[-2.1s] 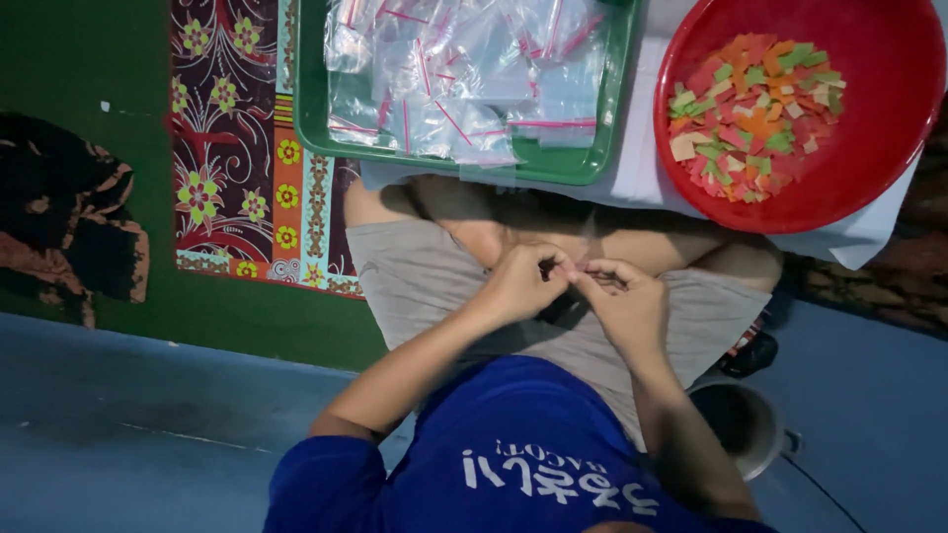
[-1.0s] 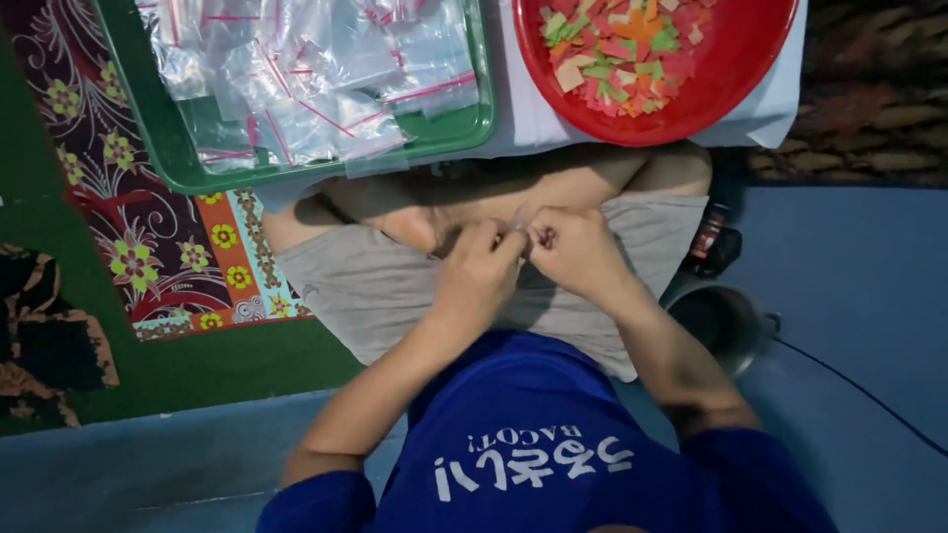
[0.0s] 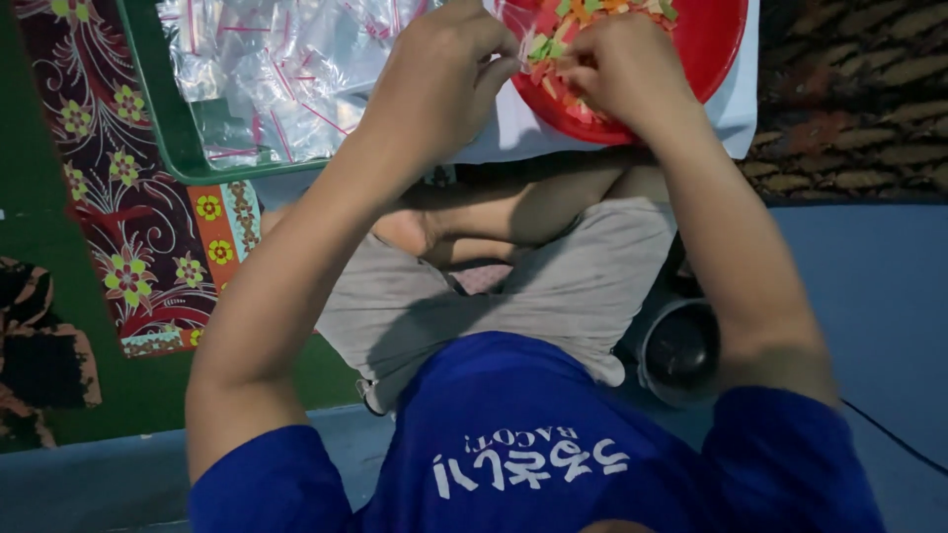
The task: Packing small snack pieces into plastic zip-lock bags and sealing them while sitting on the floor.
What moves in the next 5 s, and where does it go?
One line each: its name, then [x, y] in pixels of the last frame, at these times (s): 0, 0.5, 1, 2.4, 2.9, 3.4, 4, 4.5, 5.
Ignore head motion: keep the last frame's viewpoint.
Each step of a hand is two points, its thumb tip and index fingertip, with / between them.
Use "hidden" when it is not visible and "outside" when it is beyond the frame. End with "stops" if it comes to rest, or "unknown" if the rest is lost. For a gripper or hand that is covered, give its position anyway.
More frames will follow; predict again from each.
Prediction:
small clear zip-lock bag: [517, 41] [544, 24] [562, 35] [573, 46] [575, 25] [565, 68] hidden hidden hidden
small clear zip-lock bag: hidden hidden hidden hidden hidden hidden hidden [381, 132] [433, 145]
left hand: [507, 68]/[506, 59] [531, 48]/[530, 51] [553, 62]/[543, 14] [552, 60]/[552, 51] [559, 46]/outside [546, 64]/[548, 63] [399, 72]/[361, 35] [363, 111]/[360, 104] [409, 129]/[429, 128]
right hand: [572, 69]/[580, 60] [616, 41]/[610, 34] [584, 35]/[584, 18] [592, 42]/[587, 29] [589, 44]/[591, 29] [573, 70]/[572, 60] outside unknown

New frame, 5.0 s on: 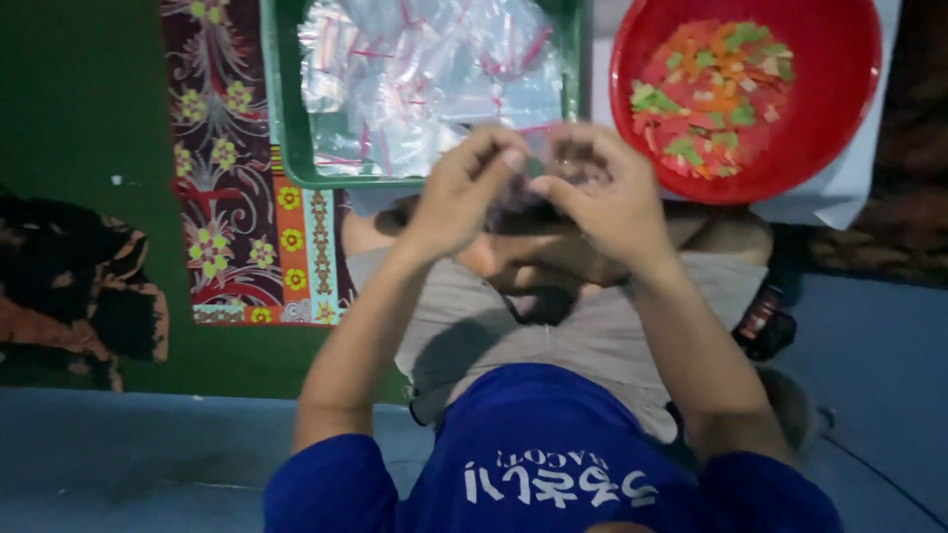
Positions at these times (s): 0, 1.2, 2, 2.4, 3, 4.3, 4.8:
small clear zip-lock bag: [526, 166] [571, 280] [579, 280] [591, 281] [643, 215] [709, 80] [700, 84]
left hand: [508, 148]/[524, 150] [565, 281]/[563, 279] [567, 281]/[570, 273] [576, 292]/[577, 280] [618, 237]/[634, 208] [677, 88]/[690, 62] [676, 97]/[681, 66]
right hand: [531, 186]/[559, 133] [574, 269]/[587, 263] [574, 279]/[581, 290] [589, 289]/[605, 294] [715, 168]/[725, 153] [745, 76]/[746, 57] [731, 97]/[734, 70]

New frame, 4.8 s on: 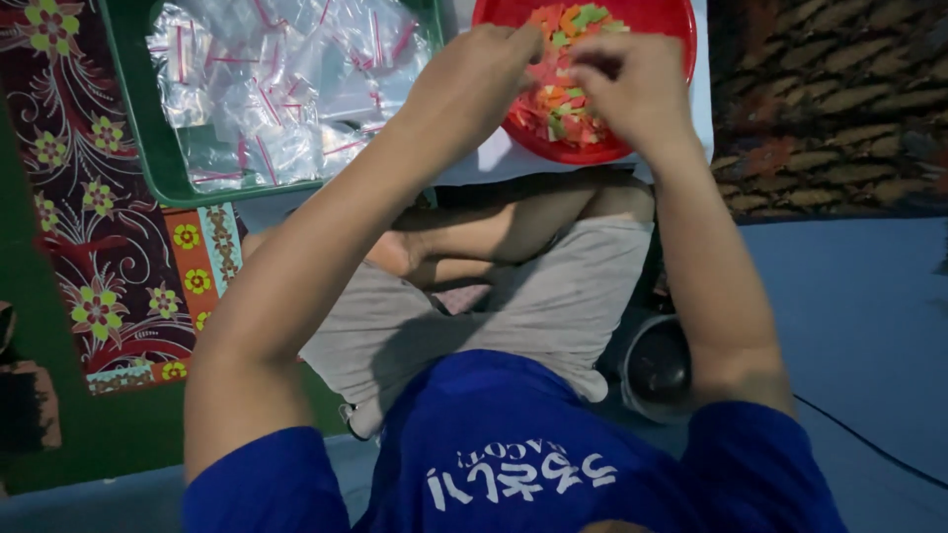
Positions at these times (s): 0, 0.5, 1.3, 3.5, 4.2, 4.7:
small clear zip-lock bag: [545, 68] [532, 76] [558, 93] hidden hidden hidden
small clear zip-lock bag: hidden hidden hidden hidden [351, 158] [329, 137]
left hand: [528, 83]/[524, 53] [516, 86]/[515, 78] [536, 94]/[540, 90] [448, 249]/[446, 231] [332, 127]/[338, 127] [331, 112]/[333, 105]
right hand: [578, 77]/[575, 52] [581, 101]/[576, 96] [560, 119]/[562, 77] unknown

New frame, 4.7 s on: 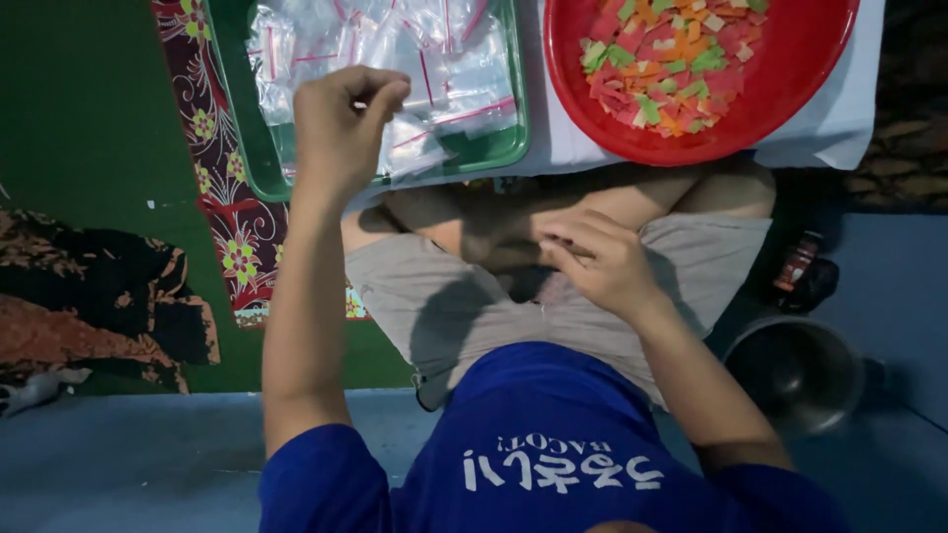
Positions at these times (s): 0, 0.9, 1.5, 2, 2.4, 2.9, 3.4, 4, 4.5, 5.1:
small clear zip-lock bag: [400, 118] [525, 227] [525, 212] [518, 216] [519, 220] [550, 267] [561, 76] [577, 48] [619, 52] [618, 52]
left hand: [402, 93]/[404, 86] [512, 252]/[491, 202] [507, 246]/[501, 239] [526, 254]/[523, 252] [521, 246]/[518, 249] [546, 276]/[541, 261] [555, 105]/[552, 89] [572, 67]/[568, 61] [607, 68]/[598, 31] [609, 66]/[599, 37]
right hand: [546, 247]/[543, 227] [548, 223]/[574, 184] [500, 250]/[522, 231] [539, 240]/[542, 236] [543, 242]/[558, 255] [583, 259]/[596, 259] [632, 92]/[638, 63] [654, 70]/[649, 64] [662, 51]/[661, 37] [660, 37]/[669, 33]

